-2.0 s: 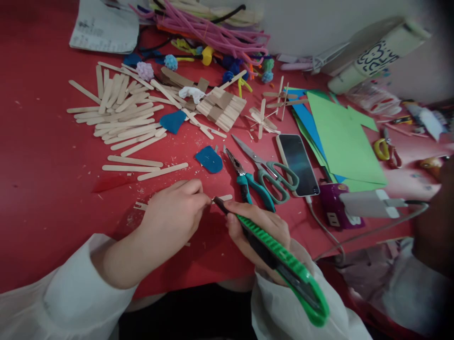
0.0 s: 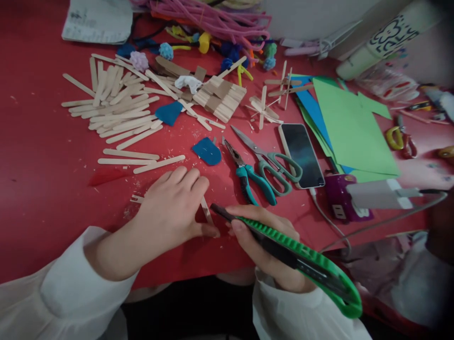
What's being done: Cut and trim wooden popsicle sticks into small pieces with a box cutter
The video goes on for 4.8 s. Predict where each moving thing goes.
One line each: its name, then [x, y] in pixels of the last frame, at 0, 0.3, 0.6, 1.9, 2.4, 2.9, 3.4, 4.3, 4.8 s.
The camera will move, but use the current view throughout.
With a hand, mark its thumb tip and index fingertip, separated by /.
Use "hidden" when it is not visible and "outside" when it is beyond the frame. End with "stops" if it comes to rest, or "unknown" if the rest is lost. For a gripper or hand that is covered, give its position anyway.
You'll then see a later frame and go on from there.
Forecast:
green and black box cutter: [285, 249] [276, 264] [266, 274] [262, 273] [266, 278] [277, 270] [276, 261] [282, 225] [294, 243]
wooden popsicle stick: [206, 211] [207, 211] [206, 211] [207, 214] [208, 216] [210, 222] [207, 212] [201, 209] [205, 214]
left hand: [221, 220]/[199, 197] [215, 215]/[197, 198] [204, 204]/[198, 200] [195, 200]/[198, 197] [204, 206]/[198, 196] [209, 236]/[208, 200] [203, 261]/[201, 208] [204, 273]/[196, 213] [216, 267]/[199, 217]
right hand: [235, 222]/[227, 212] [226, 222]/[220, 216] [223, 226]/[213, 221] [227, 229]/[216, 226] [228, 232]/[217, 230] [227, 230]/[221, 227] [230, 233]/[224, 225] [227, 215]/[219, 211] [232, 220]/[224, 216]

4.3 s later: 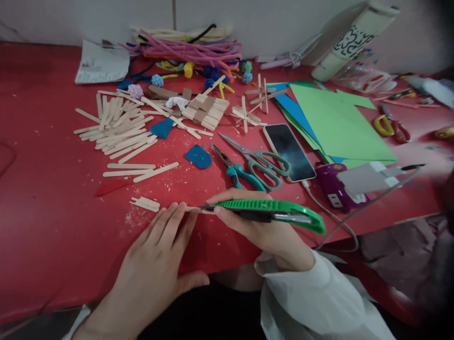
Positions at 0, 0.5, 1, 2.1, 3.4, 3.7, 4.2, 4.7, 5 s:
green and black box cutter: [264, 211] [275, 225] [341, 232] [275, 242] [245, 232] [261, 228] [268, 236] [256, 241] [262, 246]
wooden popsicle stick: [197, 210] [199, 213] [205, 207] stops
left hand: [204, 273]/[192, 213] [213, 263]/[195, 216] [211, 255]/[197, 214] [199, 251]/[204, 215] [197, 252]/[205, 217] [200, 247]/[204, 219] [202, 243]/[205, 216] [198, 245]/[204, 215] [201, 248]/[203, 216]
right hand: [215, 208]/[208, 205] [220, 213]/[213, 210] [268, 208]/[257, 202] [224, 211]/[215, 208] [219, 214]/[208, 210] [225, 209]/[217, 205] [227, 213]/[218, 207] [219, 215]/[211, 209] [221, 216]/[214, 210]

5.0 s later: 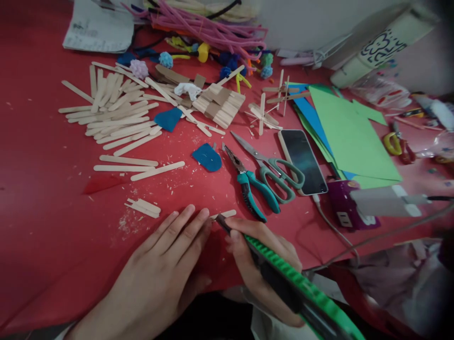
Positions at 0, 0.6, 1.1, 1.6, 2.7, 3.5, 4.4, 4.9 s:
green and black box cutter: [287, 281] [287, 288] [268, 293] [279, 296] [287, 287] [287, 280] [275, 265] [298, 232]
left hand: [205, 265]/[209, 227] [196, 258]/[197, 230] [199, 259]/[200, 233] [199, 258]/[200, 230] [198, 257]/[201, 231] [197, 257]/[201, 230] [196, 263]/[200, 233] [200, 257]/[203, 226]
right hand: [234, 233]/[227, 226] [231, 238]/[225, 233] [219, 241]/[212, 234] [232, 245]/[223, 238] [231, 236]/[223, 232] [236, 232]/[228, 227] [230, 230]/[221, 225] [251, 212]/[236, 209]

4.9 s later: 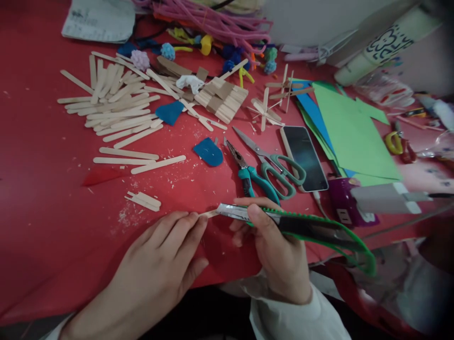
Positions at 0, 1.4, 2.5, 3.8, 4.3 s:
green and black box cutter: [298, 226] [328, 118] [263, 148] [213, 142] [205, 147]
wooden popsicle stick: [212, 213] [193, 89] hidden [170, 82] [167, 78]
left hand: [200, 250]/[203, 220] [203, 107]/[194, 111] unknown

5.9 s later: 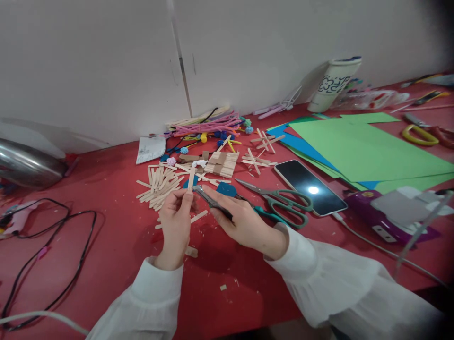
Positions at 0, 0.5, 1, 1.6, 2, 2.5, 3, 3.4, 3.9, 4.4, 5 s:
green and black box cutter: [217, 207] [219, 210] [218, 205] [219, 208] [221, 207] [219, 205] [221, 210] [220, 207] [220, 205] [221, 207] [227, 188]
wooden popsicle stick: [191, 182] [195, 184] [190, 182] [193, 182] [194, 184] [193, 180] [196, 184] [194, 182] [194, 182] [194, 183] [214, 194]
left hand: [190, 192]/[190, 194] [195, 193]/[195, 195] [191, 191]/[190, 193] [193, 192]/[193, 194] [195, 193]/[195, 195] [194, 191]/[192, 194] [196, 193]/[196, 196] [195, 193]/[193, 195] [194, 192]/[193, 194] [192, 191]/[191, 193] [215, 203]/[216, 199]
right hand: [216, 210]/[201, 187] [217, 211]/[202, 189] [212, 208]/[203, 185] [216, 211]/[200, 189] [216, 210]/[204, 188] [214, 210]/[203, 186] [218, 210]/[204, 190] [214, 210]/[203, 187] [215, 209]/[204, 186] [219, 206]/[204, 187] [218, 198]/[222, 186]

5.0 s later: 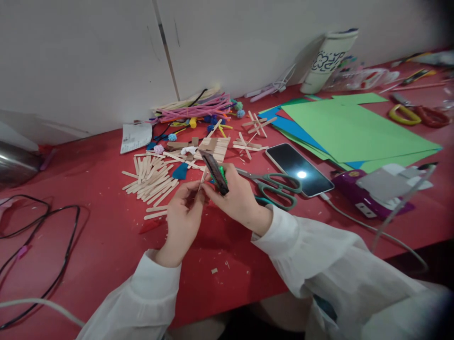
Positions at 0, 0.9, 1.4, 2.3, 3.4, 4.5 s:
green and black box cutter: [216, 174] [215, 173] [209, 189] stops
wooden popsicle stick: [201, 181] [204, 181] [179, 170] [189, 170] [183, 168] [185, 168]
left hand: [203, 190]/[204, 186] [209, 189]/[205, 188] [182, 179]/[178, 178] [186, 182]/[186, 180] [185, 180]/[182, 179] [186, 178]/[179, 178]
right hand: [206, 185]/[210, 173] [212, 183]/[213, 177] [204, 193]/[213, 196] [207, 196]/[209, 198] [202, 196]/[213, 200] [203, 194]/[213, 199]

